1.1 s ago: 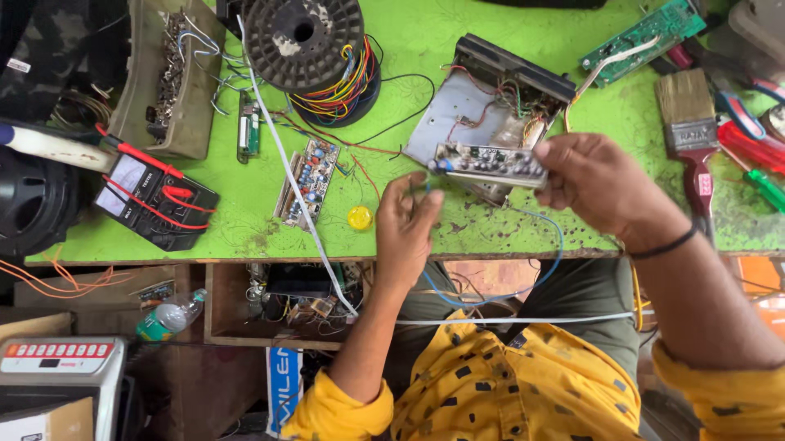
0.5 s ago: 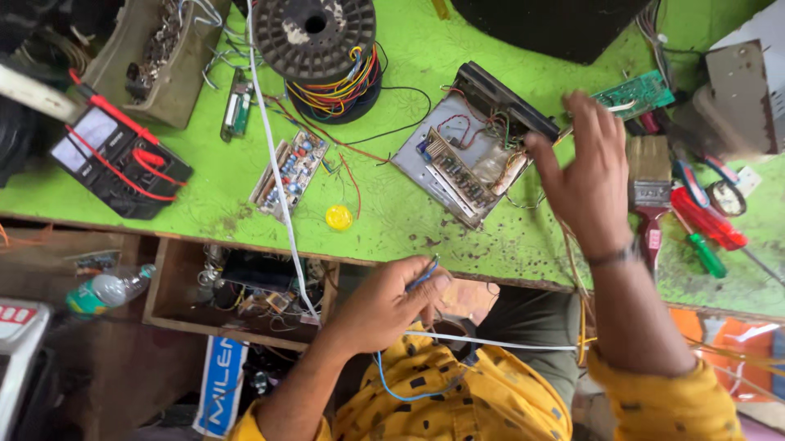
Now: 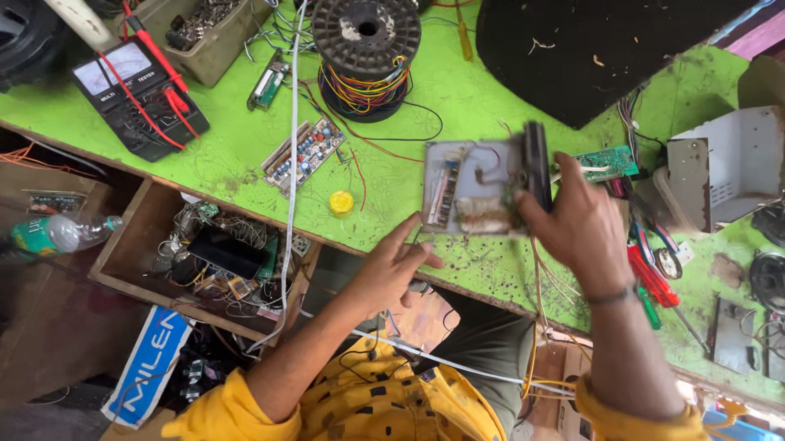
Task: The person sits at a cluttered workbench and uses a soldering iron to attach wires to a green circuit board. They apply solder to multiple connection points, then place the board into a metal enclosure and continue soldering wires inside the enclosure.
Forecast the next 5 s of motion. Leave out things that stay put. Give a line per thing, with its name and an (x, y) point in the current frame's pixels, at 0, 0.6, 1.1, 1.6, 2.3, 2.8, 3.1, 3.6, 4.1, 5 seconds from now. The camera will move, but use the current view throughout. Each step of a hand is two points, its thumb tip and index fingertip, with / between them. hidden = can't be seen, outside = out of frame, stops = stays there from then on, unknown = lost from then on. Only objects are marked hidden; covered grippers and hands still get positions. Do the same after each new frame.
open metal enclosure with black front: (483, 184) (467, 238) (475, 230) stops
narrow circuit board with metal heatsink: (444, 194) (471, 204) (475, 197) stops
blue and black wire pair: (378, 337) (371, 290) (381, 266) (450, 251) (516, 216) (534, 197) (463, 181) (419, 157) (417, 166) (405, 163)
left hand: (426, 248)/(423, 210) (440, 203)/(427, 168) (436, 204)/(435, 219) (442, 255)/(442, 249) (382, 172)/(386, 175) (387, 101)/(394, 102) outside (456, 58)/(456, 53) (473, 249)/(480, 234) (447, 265)/(452, 251)
right hand: (521, 196)/(557, 167) (468, 302)/(494, 266) (469, 233)/(477, 211) (459, 258)/(463, 256) (657, 257)/(651, 261) (707, 323)/(703, 324) (615, 308)/(622, 307) (482, 243)/(480, 237) (486, 254)/(487, 248) (465, 267)/(464, 257)

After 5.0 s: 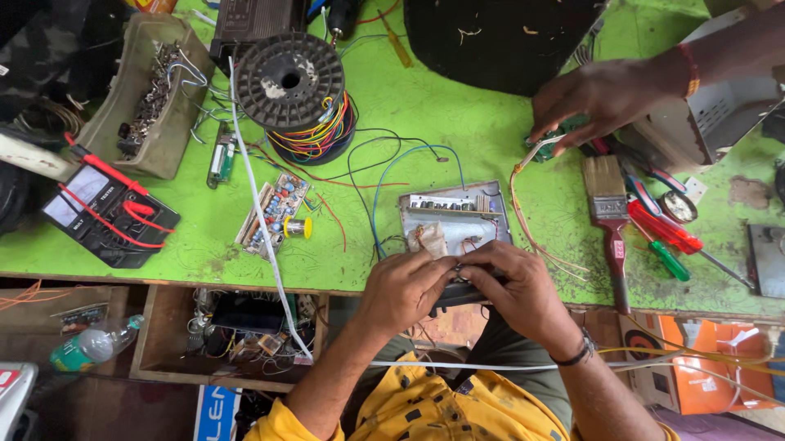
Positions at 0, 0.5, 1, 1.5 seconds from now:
blue and black wire pair: (378, 190) (382, 249) (387, 222) (443, 226)
left hand: (450, 277)/(451, 262) (429, 179)/(425, 153) (422, 112)/(421, 109) (313, 164)/(317, 159)
right hand: (469, 275)/(465, 264) (464, 272)/(462, 264) (470, 275)/(468, 265) (594, 283)/(595, 274)

